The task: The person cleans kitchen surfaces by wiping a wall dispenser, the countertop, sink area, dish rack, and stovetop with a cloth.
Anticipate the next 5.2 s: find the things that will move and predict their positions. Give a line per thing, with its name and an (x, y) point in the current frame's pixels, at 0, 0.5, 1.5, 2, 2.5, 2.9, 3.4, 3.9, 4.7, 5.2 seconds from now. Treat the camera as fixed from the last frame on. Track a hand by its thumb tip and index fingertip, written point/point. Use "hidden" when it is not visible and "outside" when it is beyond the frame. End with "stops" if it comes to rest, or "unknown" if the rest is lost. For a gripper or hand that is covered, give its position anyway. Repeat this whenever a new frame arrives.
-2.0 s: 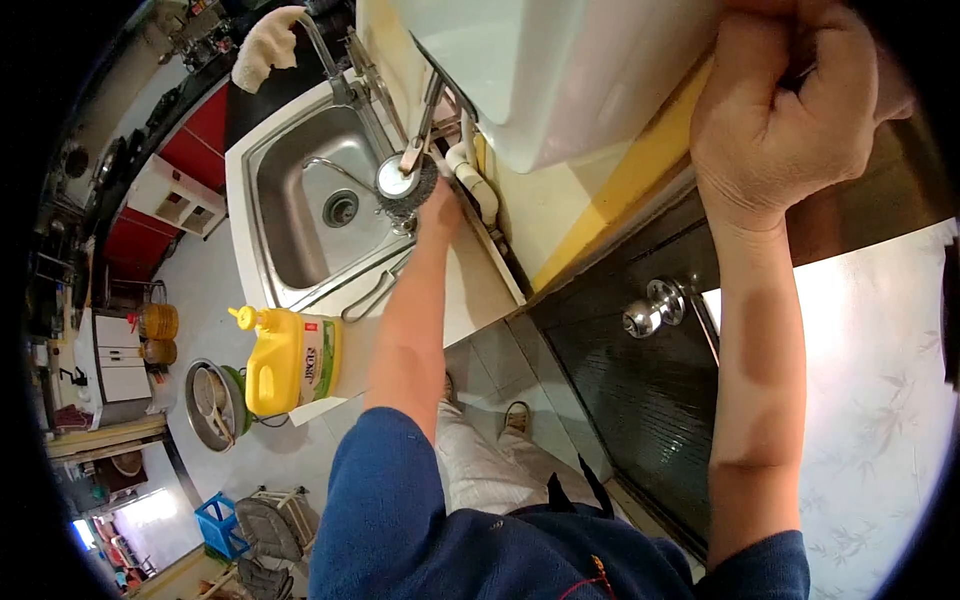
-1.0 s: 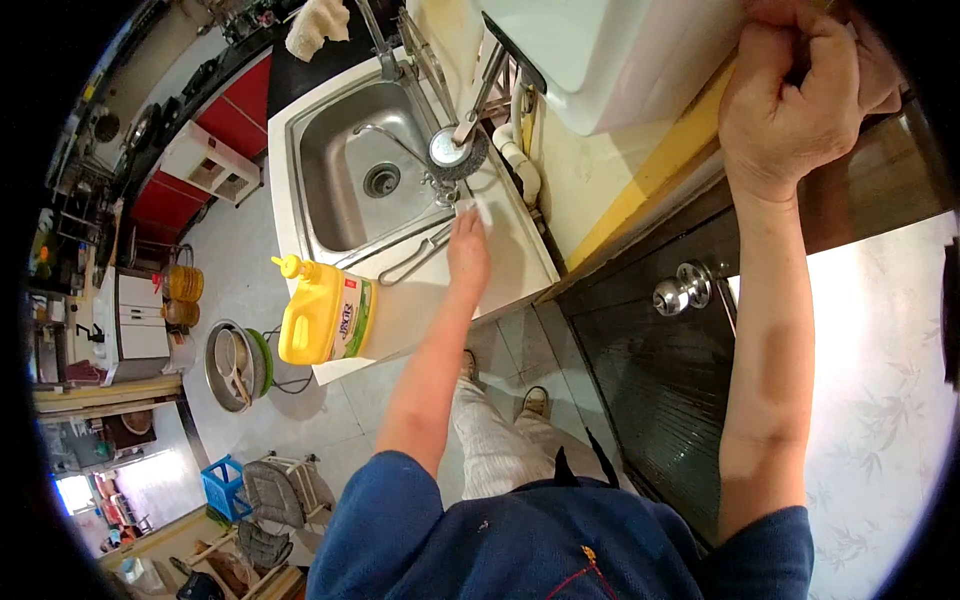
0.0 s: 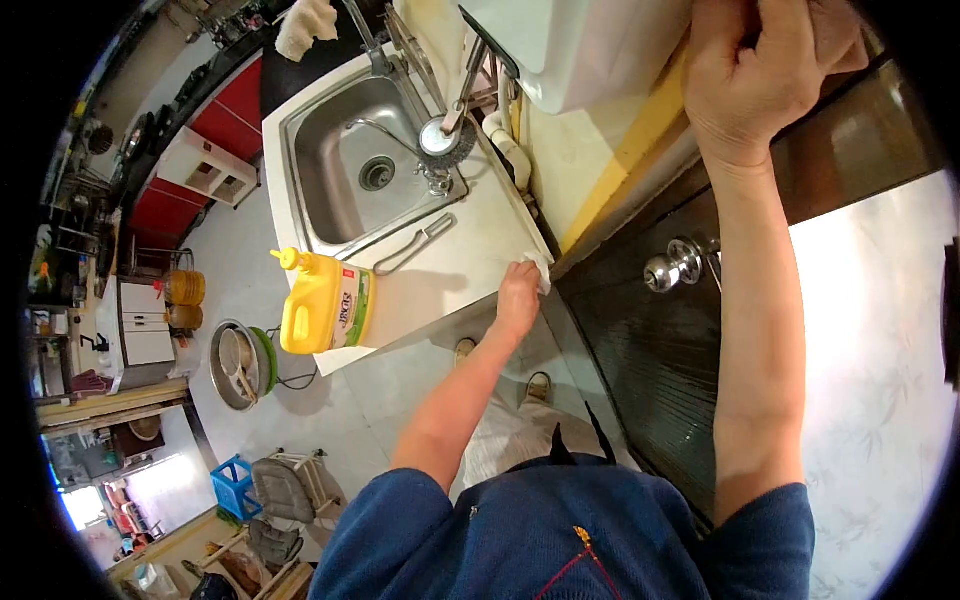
small white wiping cloth: (535, 270) (499, 243) (458, 256) (463, 280) (474, 276) (403, 324) (380, 334) (360, 343) (408, 249) (367, 253)
yellow dish soap pump bottle: (326, 304) (326, 304) (326, 304) (326, 304) (326, 304) (326, 304) (323, 300) (390, 274) (506, 216) (502, 215)
metal tongs: (414, 244) (408, 252) (411, 247) (411, 247) (411, 247) (411, 247) (411, 247) (411, 247) (450, 239) (454, 239)
left hand: (530, 281)/(535, 277) (459, 235)/(451, 216) (466, 252)/(462, 233) (461, 278)/(455, 261) (488, 289)/(489, 269) (414, 334)/(413, 315) (405, 340)/(404, 315) (366, 352)/(367, 336) (418, 263)/(426, 248) (379, 270)/(383, 252)
right hand: outside outside outside outside outside (368, 262)/(333, 249) (290, 330)/(280, 297) (360, 259)/(359, 245) (516, 208)/(513, 197) (534, 224)/(527, 204)

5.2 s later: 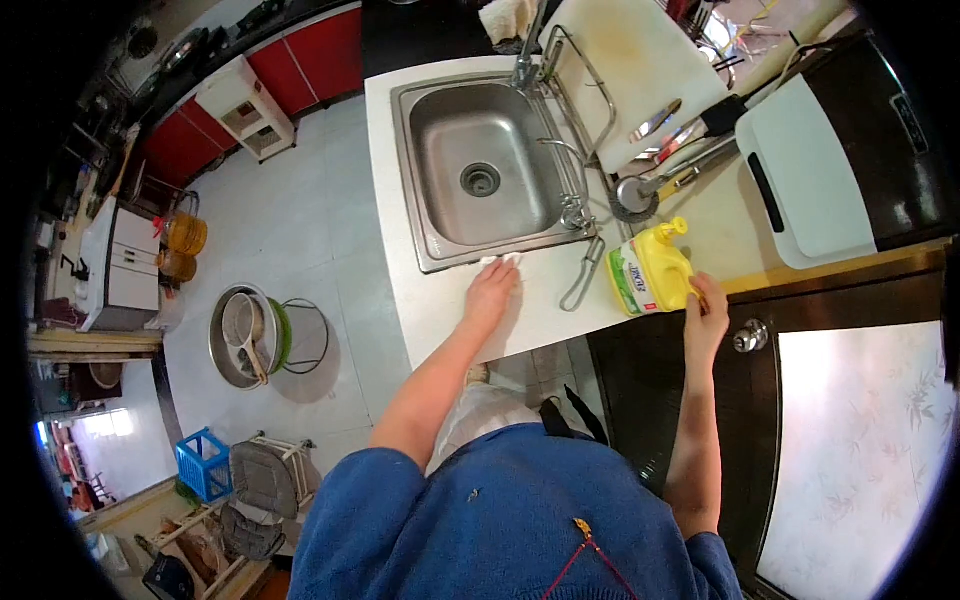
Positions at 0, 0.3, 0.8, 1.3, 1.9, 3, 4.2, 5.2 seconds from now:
small white wiping cloth: (501, 264) (432, 273) (538, 237) (430, 237) (494, 274) (438, 302) (430, 272) (403, 175)
left hand: (508, 283)/(516, 267) (439, 287)/(444, 271) (531, 246)/(535, 241) (428, 241)/(433, 239) (486, 285)/(499, 273) (434, 303)/(439, 297) (406, 287)/(418, 261) (292, 297)/(299, 282)
right hand: (694, 293)/(695, 278) (689, 320)/(688, 310) (586, 341)/(579, 330) (576, 350)/(570, 342) (552, 359)/(546, 350) (586, 419)/(583, 409) (446, 333)/(442, 312) (401, 182)/(403, 174)

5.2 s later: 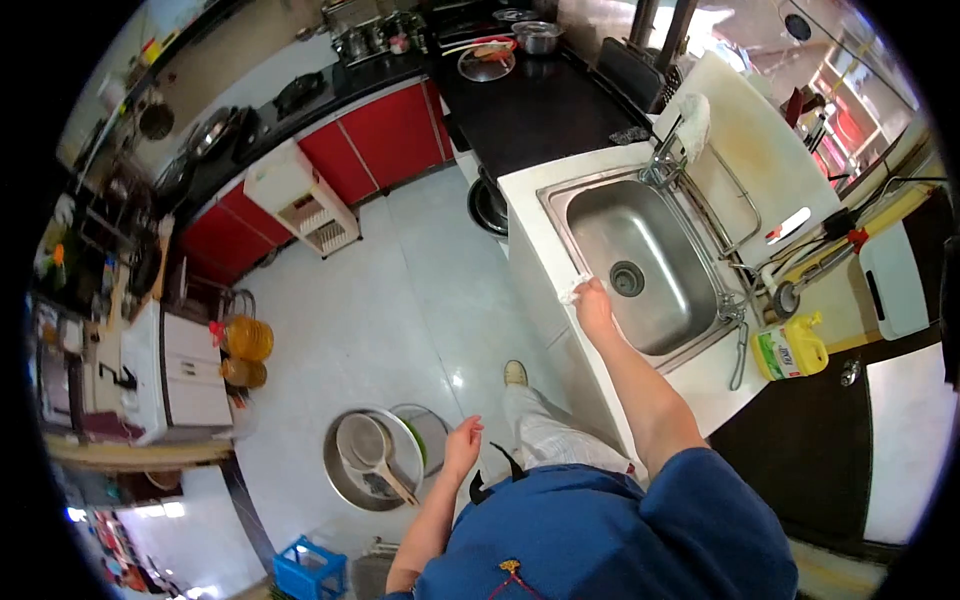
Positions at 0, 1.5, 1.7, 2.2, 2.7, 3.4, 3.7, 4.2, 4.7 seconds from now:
small white wiping cloth: (576, 289) (533, 183) (547, 175) (613, 177) (716, 256) (693, 221) (712, 257) (725, 280) (705, 237)
left hand: (475, 430)/(478, 413) (442, 230)/(453, 224) (466, 225)/(478, 221) (552, 171)/(561, 170) (579, 174)/(591, 166) stops
right hand: (575, 297)/(576, 288) (541, 186)/(542, 185) (559, 177)/(560, 178) (612, 185)/(616, 181) (695, 247)/(716, 251) (677, 205)/(695, 216) (691, 238)/(709, 246) (701, 268)/(719, 275) (675, 208)/(697, 216)

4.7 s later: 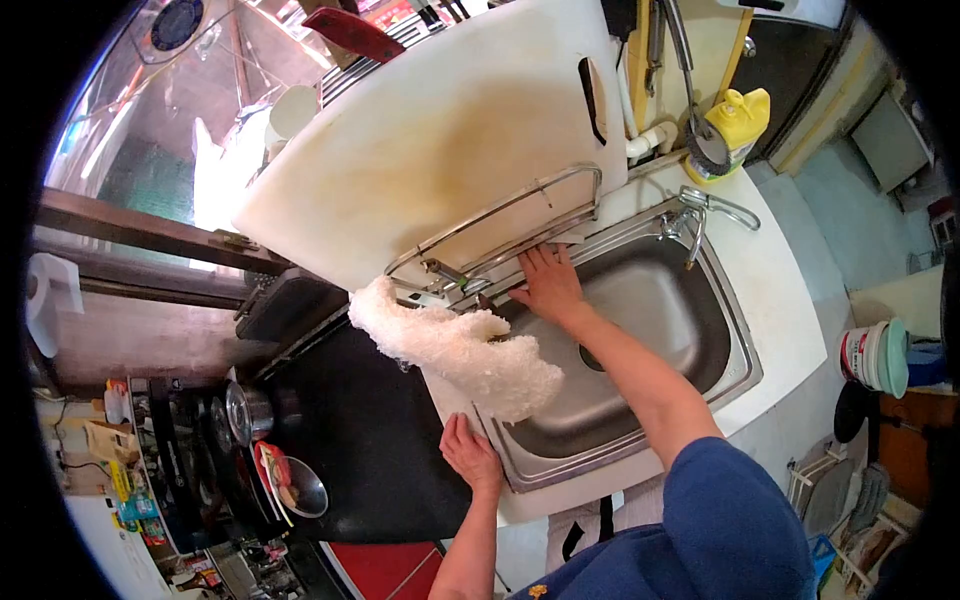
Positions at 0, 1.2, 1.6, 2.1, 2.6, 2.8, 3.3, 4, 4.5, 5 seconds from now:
small white wiping cloth: (558, 240) hidden hidden (429, 311) (428, 312) (434, 306) (407, 311) (389, 329) (383, 317) (444, 420)
left hand: (475, 431)/(461, 416) (469, 432)/(453, 416) (467, 434)/(456, 419) (442, 325)/(442, 300) (448, 327)/(453, 305) (448, 319)/(454, 296) (431, 323)/(431, 317) (430, 339)/(422, 319) (417, 325)/(414, 305) (467, 448)/(463, 434)
right hand: (514, 286)/(522, 246) (517, 335)/(501, 312) (527, 294)/(515, 286) (551, 440)/(540, 432) (564, 446)/(555, 435) (563, 446)/(560, 436) stops

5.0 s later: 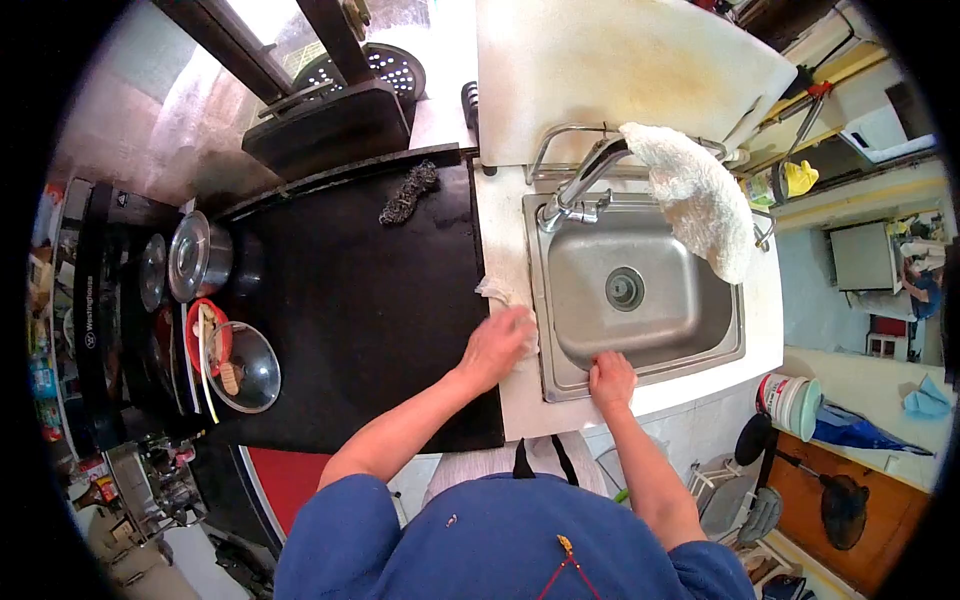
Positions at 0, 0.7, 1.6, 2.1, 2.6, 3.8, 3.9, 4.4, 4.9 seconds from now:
small white wiping cloth: (507, 304) (513, 230) (496, 251) (514, 258) (533, 351) (534, 266) (517, 252) (536, 396) (524, 408)
left hand: (522, 341)/(529, 323) (520, 264)/(524, 255) (496, 256)/(504, 245) (525, 263)/(526, 249) (536, 377)/(539, 371) (538, 246)/(531, 244) (525, 248)/(522, 246) (527, 400)/(541, 391) (519, 412)/(530, 401)

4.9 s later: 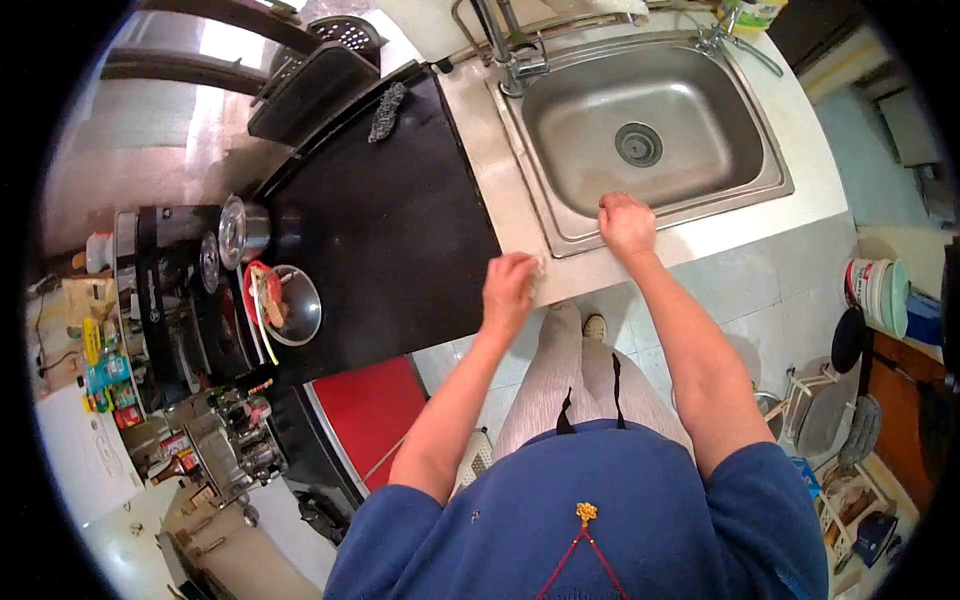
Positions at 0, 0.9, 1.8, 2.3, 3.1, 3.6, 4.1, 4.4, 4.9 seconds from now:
small white wiping cloth: (531, 270) (486, 162) (469, 121) (421, 87) (406, 97) (324, 164) (422, 196) (337, 206) (391, 210)
steel wool scrubber: (387, 112) (387, 112) (495, 103) (476, 119) stops
left hand: (527, 276)/(534, 260) (481, 169)/(487, 160) (474, 126)/(467, 114) (416, 81)/(416, 79) (400, 103)/(403, 93) (317, 161)/(320, 162) (416, 199)/(423, 191) (330, 202)/(330, 202) (387, 211)/(388, 205)

